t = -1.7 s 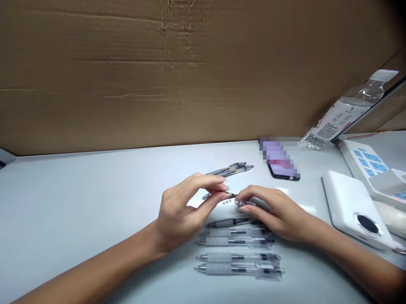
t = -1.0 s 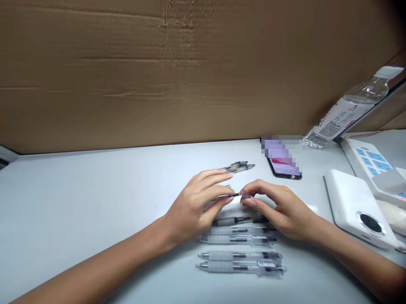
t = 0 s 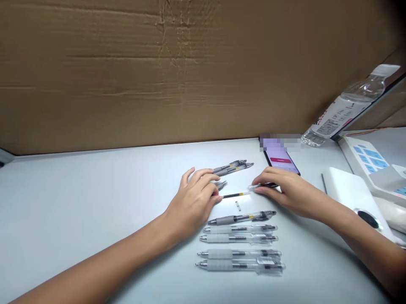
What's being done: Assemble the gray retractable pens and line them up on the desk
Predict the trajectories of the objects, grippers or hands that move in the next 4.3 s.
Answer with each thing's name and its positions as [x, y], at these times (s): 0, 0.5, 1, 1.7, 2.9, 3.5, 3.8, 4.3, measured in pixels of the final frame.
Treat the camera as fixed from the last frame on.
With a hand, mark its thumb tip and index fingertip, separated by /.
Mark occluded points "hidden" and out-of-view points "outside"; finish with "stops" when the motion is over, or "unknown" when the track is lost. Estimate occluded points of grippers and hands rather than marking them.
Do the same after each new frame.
gray retractable pen: [264, 186] [263, 188] [253, 195] [267, 197] [256, 192] [256, 195] [252, 196] [263, 183]
black ink refill: [235, 195] [234, 194] [233, 196] [249, 198] [240, 186] [238, 191] [234, 194] [244, 179]
small metal spring: [239, 206] [239, 206] hidden hidden hidden [228, 189] [225, 194] hidden
left hand: [218, 195]/[216, 199] [217, 195]/[217, 200] [220, 195]/[221, 200] [220, 188]/[221, 173] [216, 187]/[219, 190] [218, 190]/[221, 192] [229, 203]/[224, 194] [214, 184]/[211, 189]
right hand: [256, 189]/[254, 189] [256, 191]/[253, 192] [242, 199]/[238, 197] [257, 207]/[260, 209] [248, 193]/[238, 195] [246, 195]/[237, 200] [245, 198]/[233, 198] [254, 184]/[244, 184]

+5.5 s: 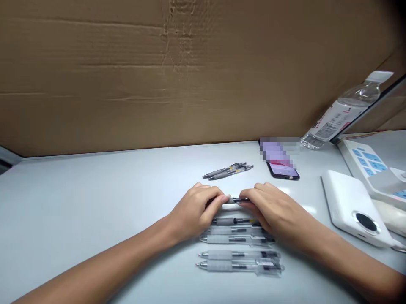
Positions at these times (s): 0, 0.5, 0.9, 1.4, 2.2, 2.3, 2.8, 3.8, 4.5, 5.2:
gray retractable pen: [240, 200] [241, 196] [243, 195] [241, 197] [245, 213] [245, 211] [238, 212] stops
gray retractable pen: [232, 172] [232, 172] [232, 172] [232, 172] [232, 172] [232, 172] [232, 172] [244, 202] [240, 195] [240, 200]
gray pen grip section: [225, 201] [228, 195] [229, 195] [231, 197] [236, 213] [236, 210] [218, 212] [222, 214] stops
left hand: [226, 197]/[223, 209] [227, 200]/[223, 192] [231, 206]/[227, 191] [227, 197]/[220, 207] [233, 215]/[230, 213] [232, 212]/[230, 209] [231, 212]/[232, 212] [228, 204]/[233, 195] [222, 191]/[219, 206] [229, 200]/[220, 207]
right hand: [245, 204]/[244, 207] [249, 201]/[247, 202] [249, 201]/[247, 203] [248, 203]/[246, 204] [249, 211]/[244, 222] [247, 209]/[242, 217] [248, 194]/[236, 187] [253, 205]/[257, 221] [258, 196]/[242, 193] [250, 203]/[249, 202]

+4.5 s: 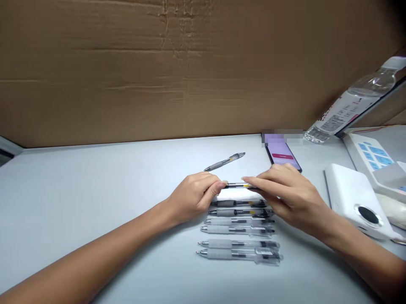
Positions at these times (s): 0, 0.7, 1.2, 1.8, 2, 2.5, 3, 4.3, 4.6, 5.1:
gray retractable pen: [241, 185] [241, 190] [243, 189] [247, 182] [255, 178] [264, 181] [271, 187] [262, 187] [258, 190] [261, 186]
gray pen grip section: hidden hidden [226, 188] [216, 179] [215, 175] [212, 176] hidden [211, 192] stops
black ink refill: hidden hidden hidden [234, 180] [238, 176] [246, 185] [244, 189] [241, 186] stops
left hand: [223, 182]/[219, 197] [230, 191]/[220, 198] [232, 195]/[232, 182] [215, 163]/[199, 196] [212, 160]/[200, 191] [214, 170]/[206, 183] [225, 195]/[227, 191] [227, 198]/[232, 198] [226, 198]/[232, 196] [225, 190]/[230, 184]
right hand: [260, 187]/[243, 184] [251, 194]/[250, 194] [250, 193]/[246, 196] [262, 188]/[236, 179] [271, 182]/[244, 176] [279, 183]/[254, 183] [276, 190]/[250, 180] [258, 195]/[249, 196] [257, 194]/[252, 192] [261, 189]/[255, 187]

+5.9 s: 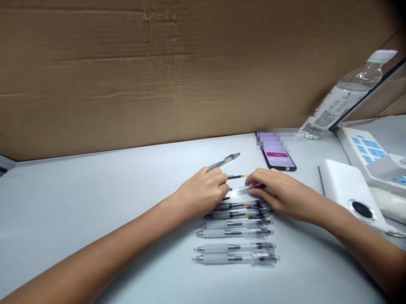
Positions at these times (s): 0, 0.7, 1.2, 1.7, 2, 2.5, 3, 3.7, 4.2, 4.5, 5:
gray retractable pen: [251, 187] [251, 183] [252, 181] [251, 185] [254, 174] [257, 169] [256, 178] [252, 192] [252, 192] [253, 190] [250, 190]
black ink refill: [237, 177] [232, 168] stops
small black pen plunger: [226, 198] [226, 198] [226, 198] [226, 198] [226, 198] [226, 198] [226, 198] [226, 203] [229, 198] [232, 192] hidden
left hand: [222, 189]/[219, 195] [225, 185]/[224, 189] [229, 179]/[236, 185] [237, 179]/[235, 164] [226, 166]/[225, 166] [228, 161]/[224, 167] [216, 186]/[226, 192] [212, 199]/[212, 210] [215, 195]/[214, 201] [219, 189]/[221, 194] [231, 190]/[231, 194]
right hand: [252, 190]/[249, 190] [248, 187]/[244, 187] [251, 183]/[247, 184] [248, 187]/[243, 188] [252, 177]/[252, 176] [258, 173]/[257, 173] [255, 182]/[250, 182] [247, 197]/[242, 197] [247, 195]/[242, 195] [245, 194]/[242, 193] [245, 193]/[237, 196]

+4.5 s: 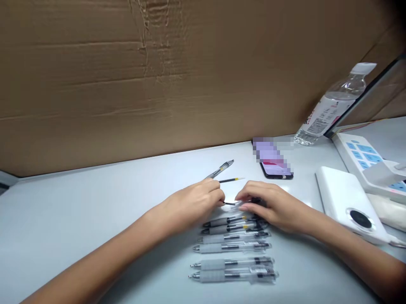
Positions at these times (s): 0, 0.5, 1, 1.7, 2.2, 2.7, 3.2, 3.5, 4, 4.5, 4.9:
gray retractable pen: [250, 202] [246, 202] [248, 181] [262, 181] [258, 189] [257, 190] [257, 193] [257, 193] [252, 182] [243, 187] [242, 191]
black ink refill: [228, 180] [228, 180] [228, 181] [226, 179] [236, 188] [236, 188] [234, 191] [232, 190] [244, 160] [233, 178] [231, 182]
left hand: [216, 201]/[218, 206] [226, 203]/[227, 206] [214, 182]/[212, 189] [206, 175]/[202, 187] [204, 182]/[207, 194] [203, 186]/[205, 197] [202, 187]/[206, 199] [207, 186]/[207, 197] [198, 145]/[201, 166] [208, 161]/[207, 175] [217, 169]/[212, 183]
right hand: [242, 206]/[239, 205] [241, 205]/[234, 208] [246, 186]/[244, 187] [254, 183]/[252, 181] [249, 191]/[245, 189] [248, 193]/[242, 190] [248, 195]/[239, 191] [248, 193]/[240, 191] [249, 180]/[248, 181] [243, 190]/[240, 188] [242, 193]/[238, 191]

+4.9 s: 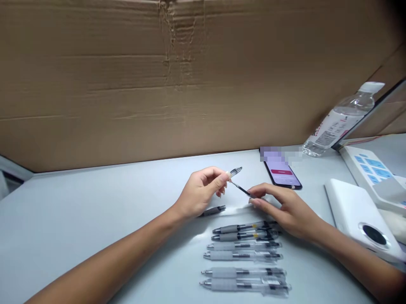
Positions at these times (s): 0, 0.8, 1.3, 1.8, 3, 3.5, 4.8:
gray retractable pen: [254, 198] [258, 196] [263, 194] [265, 194] [251, 198] [247, 201] [244, 205]
gray retractable pen: [232, 174] [232, 174] [232, 174] [232, 174] [232, 174] [232, 174] [225, 179]
gray pen grip section: [213, 210] [215, 208] [220, 189] [219, 185] [234, 196] [228, 200] [228, 204]
left hand: [231, 175]/[226, 188] [219, 211]/[212, 210] [219, 194]/[217, 195] [220, 190]/[226, 187] [235, 200]/[234, 195] [241, 205]/[242, 185] [227, 187]/[221, 177]
right hand: [254, 200]/[248, 198] [257, 198]/[252, 198] [260, 198]/[254, 197] [260, 196]/[255, 195] [256, 203]/[246, 200] [254, 206]/[244, 204] [247, 209]/[237, 203]

